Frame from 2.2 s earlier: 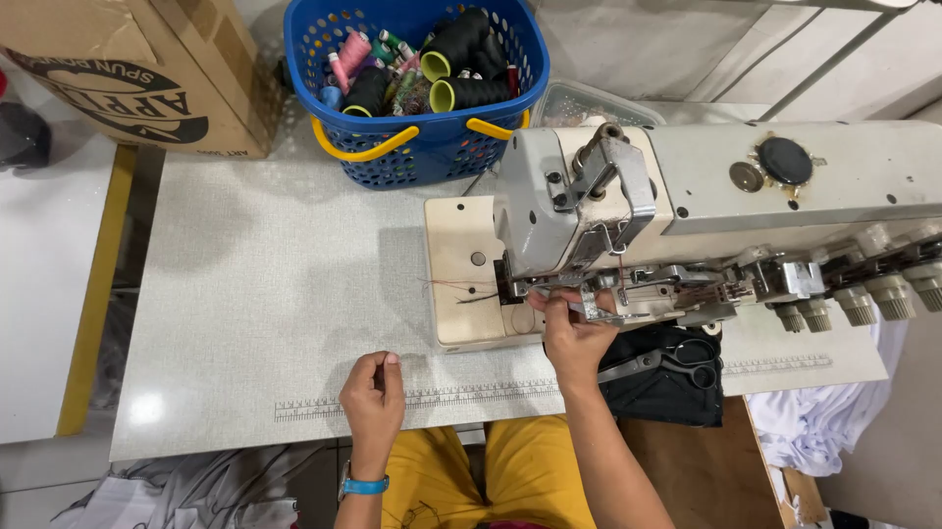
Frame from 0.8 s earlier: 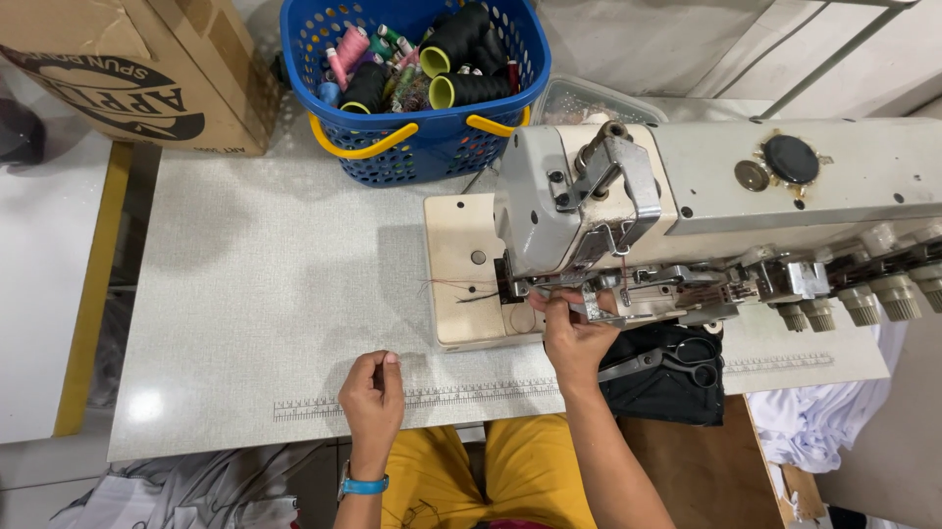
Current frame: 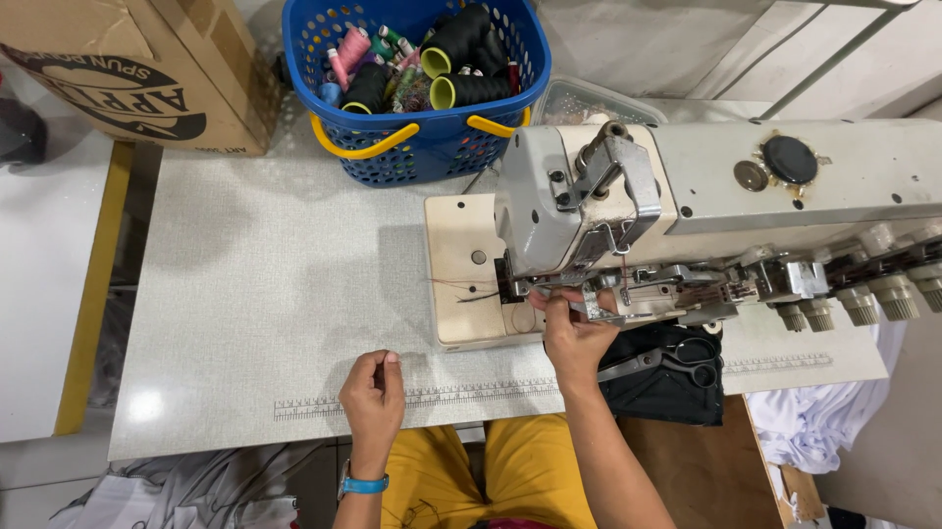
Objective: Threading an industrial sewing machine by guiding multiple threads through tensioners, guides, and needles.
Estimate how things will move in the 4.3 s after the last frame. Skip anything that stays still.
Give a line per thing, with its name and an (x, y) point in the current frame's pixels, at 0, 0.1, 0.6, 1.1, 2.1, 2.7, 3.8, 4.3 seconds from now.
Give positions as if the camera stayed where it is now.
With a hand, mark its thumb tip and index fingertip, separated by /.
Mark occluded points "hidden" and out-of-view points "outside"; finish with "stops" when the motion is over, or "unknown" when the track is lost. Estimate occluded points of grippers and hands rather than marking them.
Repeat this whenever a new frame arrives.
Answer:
left hand: (392, 357)/(398, 364) (392, 357)/(397, 364) (392, 357)/(397, 364) (392, 358)/(397, 363) (490, 326)/(495, 316) (513, 313)/(515, 316) (442, 312)/(451, 298) (382, 365)/(385, 357)
right hand: (555, 293)/(563, 305) (555, 293)/(564, 305) (557, 295)/(561, 308) (553, 294)/(565, 306) (561, 310)/(569, 311) (552, 313)/(563, 309) (560, 299)/(577, 304) (561, 302)/(576, 313)

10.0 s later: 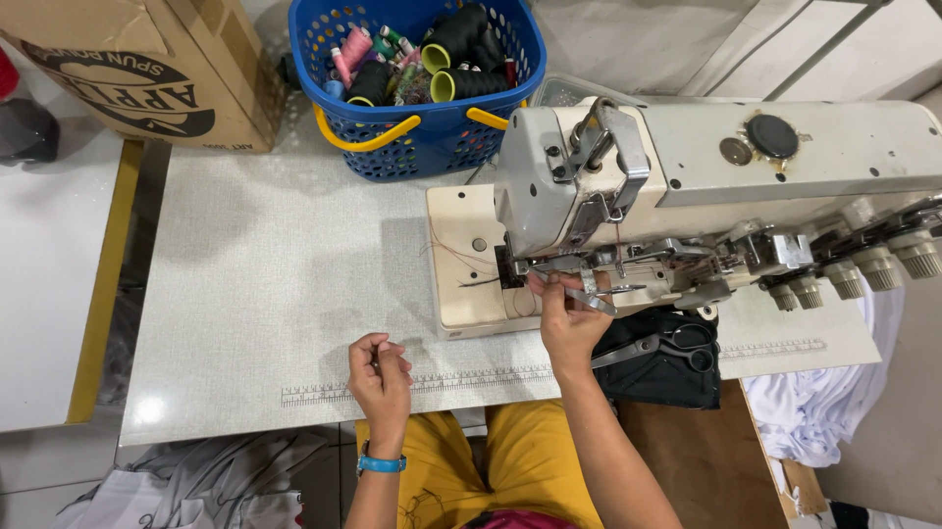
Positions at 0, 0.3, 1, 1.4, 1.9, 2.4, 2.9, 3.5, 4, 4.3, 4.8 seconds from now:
metal tweezers: (573, 292) (573, 292) (596, 326) (627, 351) (617, 372) hidden hidden (644, 361) (632, 408) (624, 397) (614, 387)
black-handled scissors: (656, 342) (656, 342) (656, 342) (656, 342) (656, 342) (630, 339) (618, 338) (664, 348) stops
thin red thread: (518, 300) (519, 299) (531, 310) (563, 350) (566, 361) (593, 363) (586, 360) (562, 353) (548, 346) stops
left hand: (385, 346)/(388, 340) (384, 346)/(388, 341) (466, 356)/(469, 338) (559, 360)/(561, 354) (560, 366)/(567, 369) (584, 366)/(590, 368) (577, 367)/(579, 367) (554, 356)/(556, 355) (538, 344)/(538, 343) (536, 336)/(542, 342) (537, 336)/(546, 338)
right hand: (551, 277)/(553, 287) (551, 278)/(558, 290) (574, 317)/(590, 322) (613, 347)/(630, 346) (634, 363)/(607, 346) (639, 357)/(635, 348) (631, 353)/(614, 367) (645, 378)/(630, 362) (599, 391)/(613, 389) (585, 379)/(598, 387) (570, 364)/(581, 378)

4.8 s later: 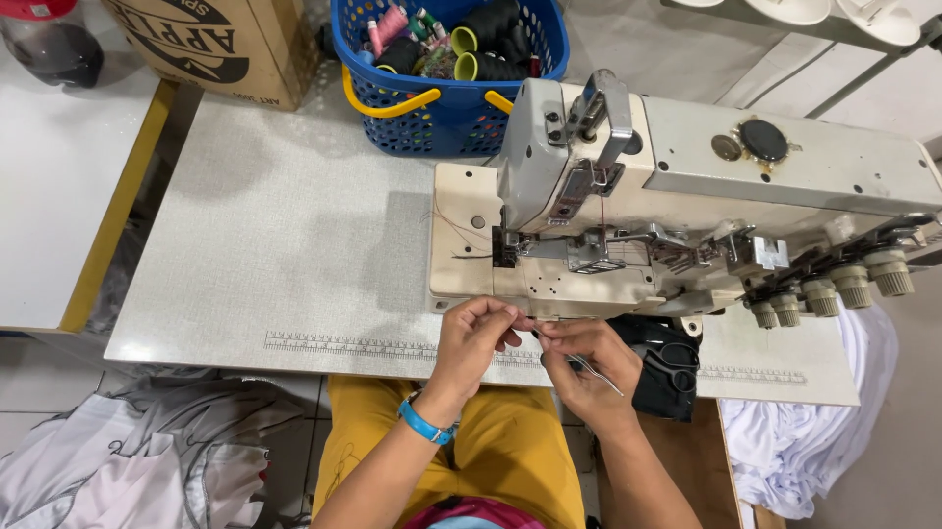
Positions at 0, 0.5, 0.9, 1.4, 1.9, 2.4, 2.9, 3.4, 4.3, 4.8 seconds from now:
metal tweezers: (580, 360) (567, 313) (559, 289) (559, 292) (559, 293) (558, 292) (556, 293) (555, 292) (562, 291) (566, 276)
thin red thread: (527, 320) (514, 283) (513, 277) stops
left hand: (517, 310)/(525, 314) (394, 304)/(404, 302) (379, 303)/(388, 310) stops
right hand: (542, 334)/(550, 347) (540, 293)/(551, 307) (536, 272)/(544, 282) (537, 275)/(545, 287) (537, 274)/(544, 283) (539, 272)/(549, 282) (539, 273)/(547, 284) (538, 272)/(547, 279) (543, 273)/(553, 282) (546, 262)/(569, 277)

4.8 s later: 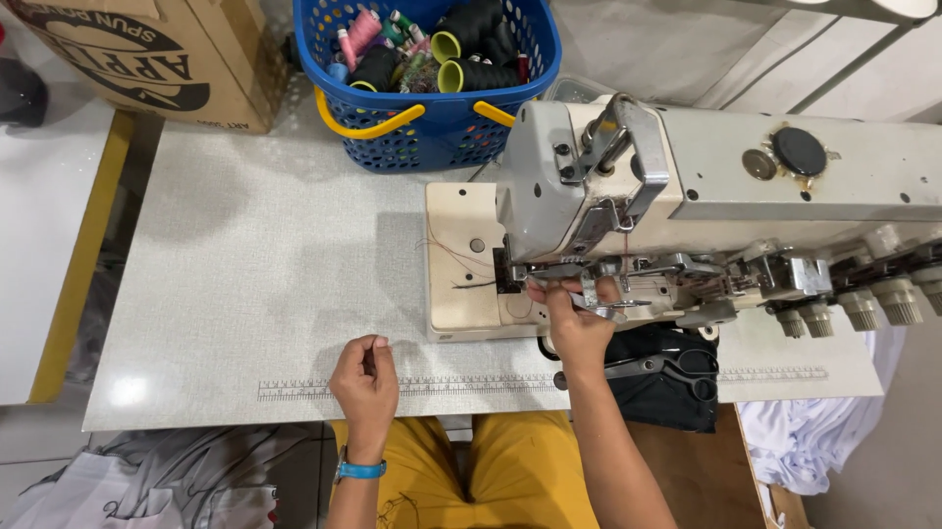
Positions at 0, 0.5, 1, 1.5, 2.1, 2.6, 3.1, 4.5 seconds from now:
left hand: (380, 343)/(385, 344) (380, 342)/(386, 343) (381, 342)/(386, 343) (381, 342)/(386, 342) (381, 342)/(385, 343) (380, 342)/(385, 343) (380, 342)/(386, 344) (488, 317)/(514, 295)
right hand: (553, 284)/(578, 300) (550, 284)/(584, 291) (551, 282)/(582, 292) (550, 281)/(590, 293) (551, 281)/(576, 298) (551, 277)/(571, 297) (553, 279)/(593, 287) (546, 301)/(573, 302)

